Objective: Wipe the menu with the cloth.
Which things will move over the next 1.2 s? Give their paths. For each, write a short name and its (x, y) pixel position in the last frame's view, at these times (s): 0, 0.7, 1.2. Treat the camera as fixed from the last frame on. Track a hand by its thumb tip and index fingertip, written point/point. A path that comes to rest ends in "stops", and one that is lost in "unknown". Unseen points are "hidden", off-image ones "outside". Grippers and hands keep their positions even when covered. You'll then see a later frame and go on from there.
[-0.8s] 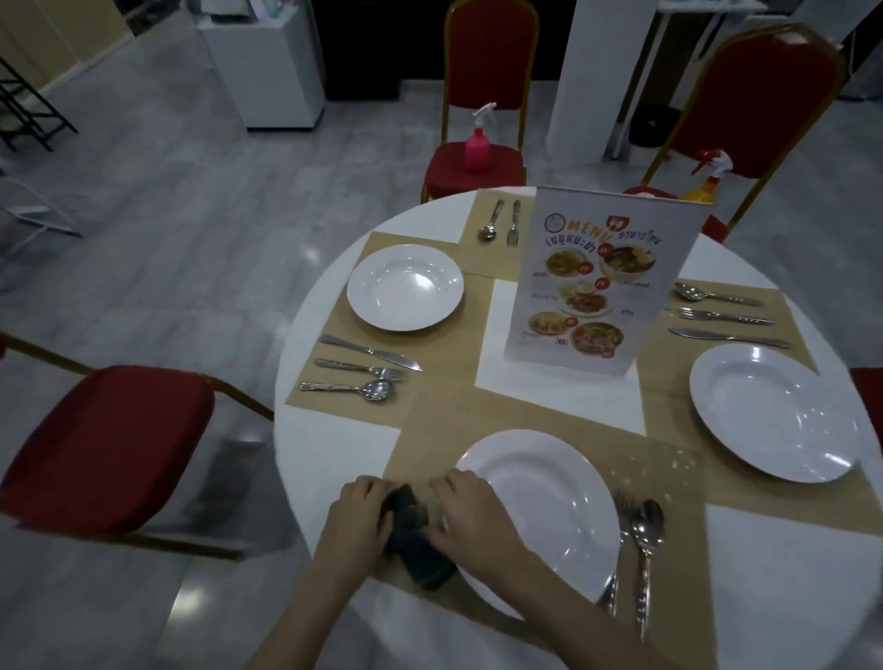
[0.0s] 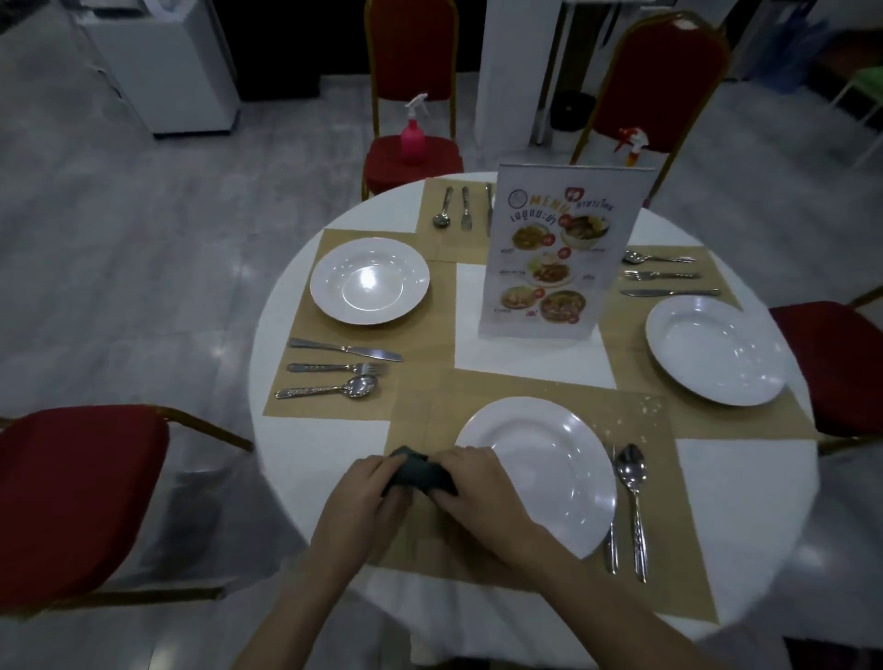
dark green cloth: (418, 472) (714, 470) (730, 480)
left hand: (398, 491)/(404, 461) (686, 464)/(700, 443) (694, 481)/(696, 466)
right hand: (423, 477)/(426, 467) (721, 483)/(724, 472) (739, 491)/(741, 468)

